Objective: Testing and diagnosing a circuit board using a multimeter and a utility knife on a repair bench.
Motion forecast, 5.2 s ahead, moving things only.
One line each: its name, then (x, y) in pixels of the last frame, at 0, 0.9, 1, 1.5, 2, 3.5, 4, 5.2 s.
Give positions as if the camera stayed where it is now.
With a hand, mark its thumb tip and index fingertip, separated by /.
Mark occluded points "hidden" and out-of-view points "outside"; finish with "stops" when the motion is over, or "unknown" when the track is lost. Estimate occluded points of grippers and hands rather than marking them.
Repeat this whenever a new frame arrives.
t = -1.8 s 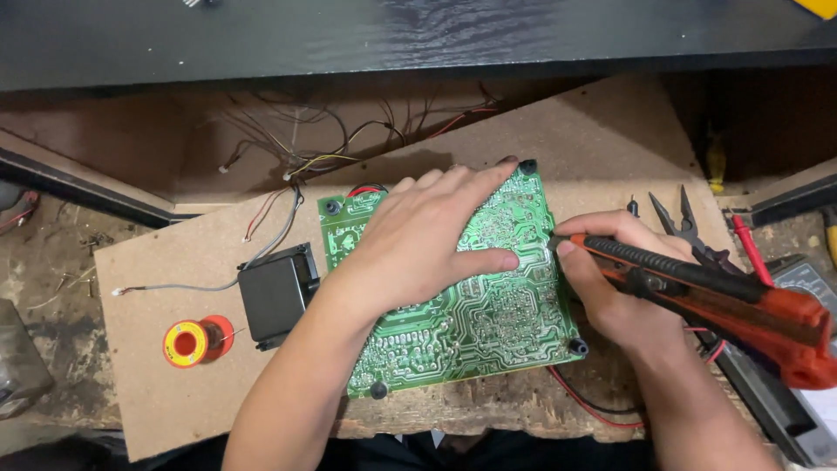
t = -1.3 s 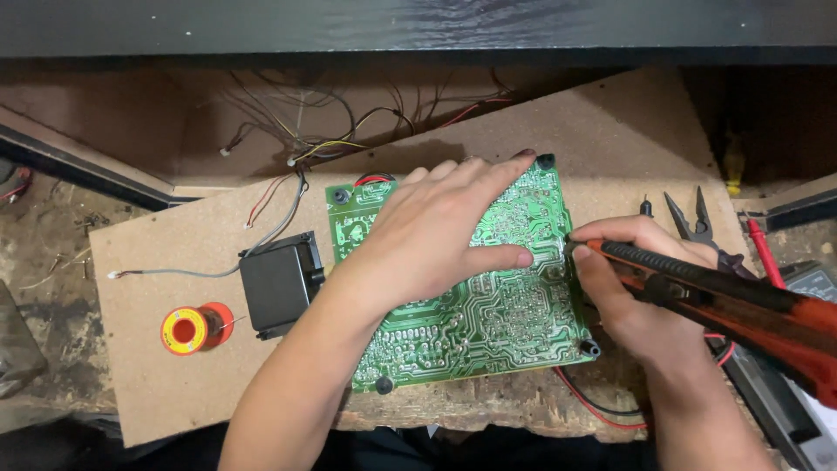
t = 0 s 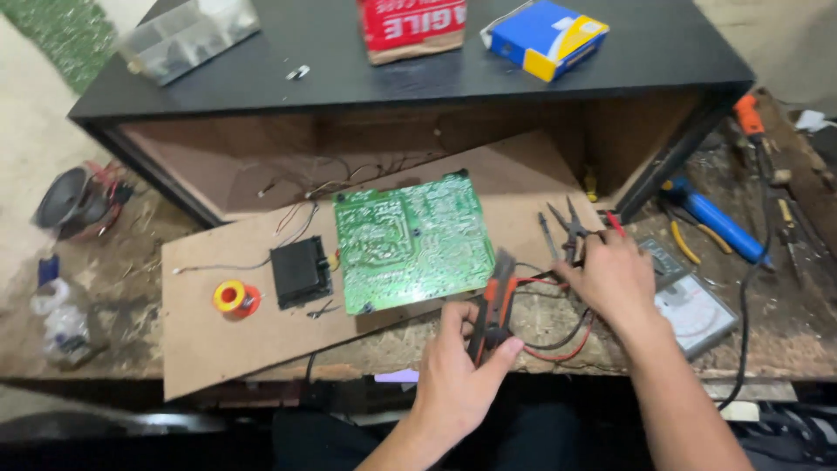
orange and black utility knife: (494, 311) (484, 304) (481, 300) (471, 302) (471, 305) (493, 311) (566, 200) (546, 225)
needle-nose pliers with dark red handles: (577, 235) (556, 289) (555, 285) (541, 286) (552, 273) (632, 225) stops
left hand: (514, 341)/(485, 324) (477, 327)/(485, 324) (474, 324)/(481, 321) (468, 322)/(474, 319) (462, 327)/(472, 322) (492, 320)/(493, 313) (417, 185)/(414, 153) (447, 203)/(439, 174)
right hand: (558, 260)/(590, 251) (554, 316)/(554, 310) (553, 312)/(551, 300) (537, 307)/(540, 298) (554, 293)/(551, 299) (496, 311)/(493, 279) (519, 175)/(534, 152) (484, 206)/(481, 200)

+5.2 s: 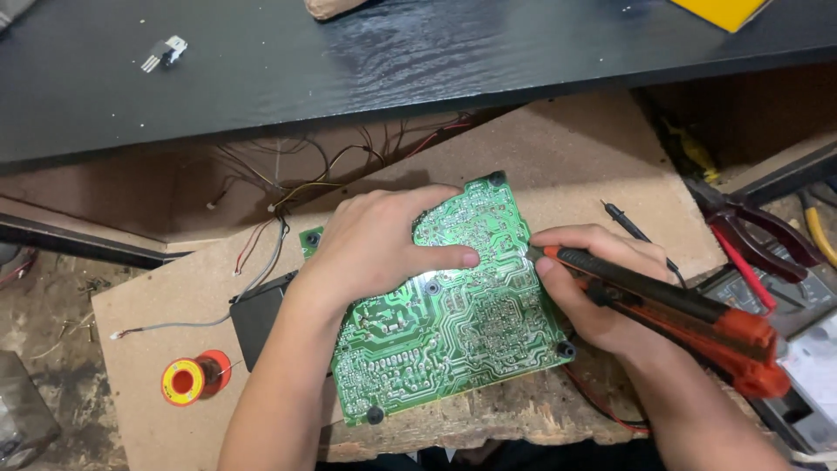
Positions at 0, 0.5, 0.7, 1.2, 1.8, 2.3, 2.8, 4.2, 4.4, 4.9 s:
orange and black utility knife: (657, 304) (661, 299) (656, 309) (644, 321) (640, 335) (630, 338) (629, 326) (614, 330) (613, 332) (616, 338)
left hand: (481, 259)/(459, 190) (481, 259)/(459, 190) (482, 260)/(459, 192) (473, 258)/(457, 189) (472, 261)/(454, 194) (467, 261)/(453, 192) (467, 262)/(448, 190) (470, 260)/(432, 201) (471, 260)/(430, 202) (471, 261)/(424, 209)
right hand: (540, 257)/(534, 244) (541, 257)/(534, 244) (539, 260)/(532, 248) (533, 263)/(531, 249) (531, 271)/(531, 257) (526, 276)/(530, 260) (528, 261)/(534, 247) (520, 269)/(525, 253) (516, 272)/(523, 258) (520, 275)/(524, 264)

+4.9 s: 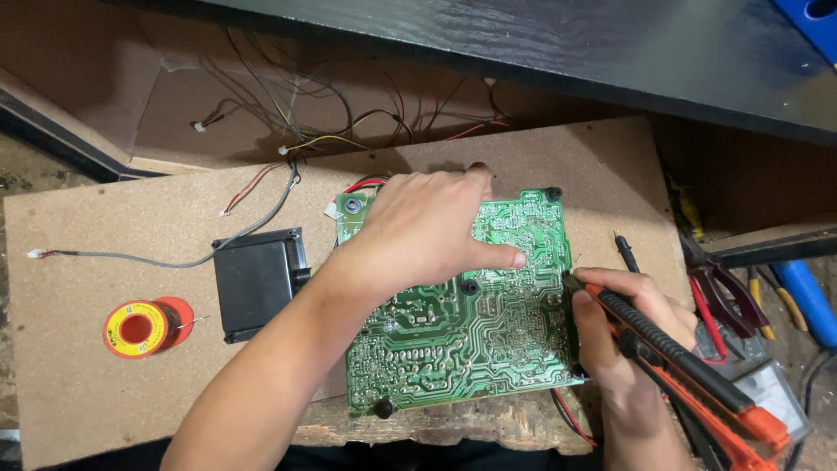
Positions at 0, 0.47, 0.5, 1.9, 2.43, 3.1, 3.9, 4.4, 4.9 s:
orange and black utility knife: (672, 366) (676, 370) (675, 369) (675, 346) (672, 355) (672, 360) stops

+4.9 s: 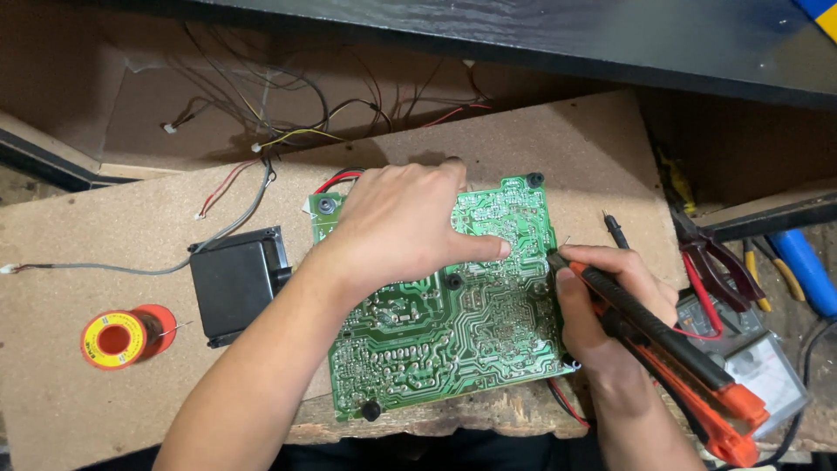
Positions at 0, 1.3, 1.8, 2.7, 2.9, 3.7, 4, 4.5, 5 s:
orange and black utility knife: (657, 345) (665, 359) (658, 344) (663, 356) (663, 357) (662, 346) (662, 347) (678, 360) (709, 313)
green circuit board: (445, 296) (447, 299) (446, 297) (446, 299) (445, 299) (446, 300) (446, 300) (445, 299) (460, 302)
left hand: (513, 254)/(456, 194) (513, 256)/(454, 200) (512, 255)/(453, 201) (512, 261)/(449, 207) (512, 260)/(450, 209) (512, 258)/(446, 208) (512, 259)/(447, 208) (513, 259)/(447, 210) (525, 269)/(472, 181)
right hand: (565, 269)/(566, 255) (572, 276)/(577, 262) (569, 268)/(570, 255) (565, 279)/(566, 268) (565, 279)/(565, 268) (572, 269)/(574, 256) (571, 267)/(573, 257) (571, 281)/(569, 270) (669, 226)/(708, 218)

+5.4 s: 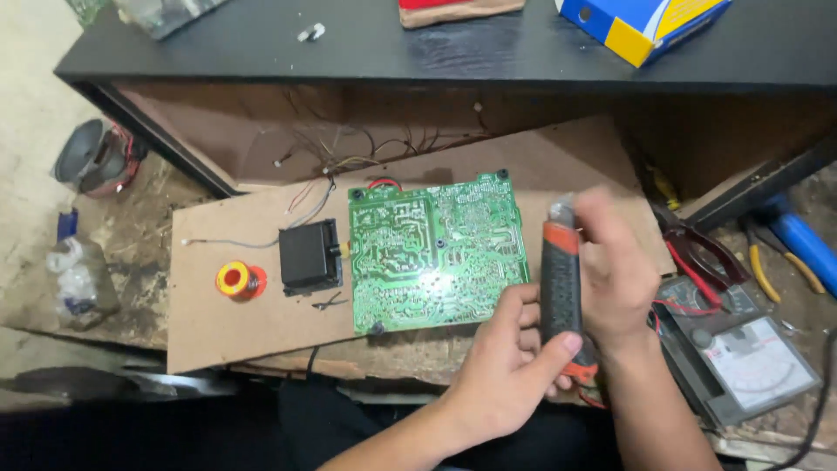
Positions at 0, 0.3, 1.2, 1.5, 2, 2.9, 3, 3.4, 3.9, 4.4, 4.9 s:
orange and black utility knife: (562, 294) (604, 316) (565, 239) (558, 239) (556, 235) (576, 220) (579, 219) (570, 210) (601, 219) (608, 230) (611, 251)
left hand: (573, 344)/(556, 303) (591, 367)/(581, 315) (518, 320)/(481, 269) (518, 319)/(480, 267) (517, 316)/(484, 266) (517, 312)/(484, 263) (517, 312)/(484, 262) (512, 304)/(485, 264) (519, 306)/(489, 264) (522, 312)/(488, 263) (515, 321)/(489, 270)
right hand: (575, 235)/(606, 193) (629, 271)/(599, 247) (536, 241)/(535, 223) (535, 242)/(535, 227) (536, 239)/(551, 232) (575, 274)/(514, 228) (575, 271)/(513, 223) (564, 248)/(526, 252) (592, 217)/(590, 207) (585, 228)/(594, 202) (656, 267)/(665, 233)

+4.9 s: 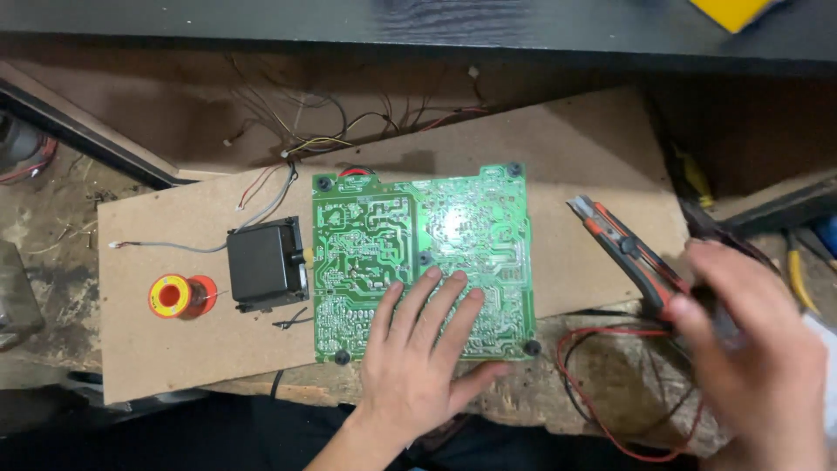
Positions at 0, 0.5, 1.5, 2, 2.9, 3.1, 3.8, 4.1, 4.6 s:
red multimeter probe with lead: (715, 281) (715, 281) (659, 403) (577, 431) (471, 341) (469, 350) (465, 356) (465, 352) (445, 343)
black multimeter probe with lead: (604, 313) (604, 313) (604, 313) (604, 298) (603, 272) (606, 280) (605, 284) (604, 276) (593, 281)
left hand: (514, 366)/(481, 296) (583, 439)/(606, 406) outside outside/(541, 446) (499, 303)/(492, 272) (499, 300)/(490, 265) (501, 295)/(494, 266) (503, 295)/(497, 270) (474, 296)/(479, 267)
right hand: (693, 289)/(707, 247) (695, 392)/(683, 376) (737, 315)/(763, 322) outside/(655, 442) (545, 263)/(541, 250) (543, 256)/(541, 258) (546, 250)/(540, 252) (549, 250)/(543, 254) (539, 260)/(536, 263)

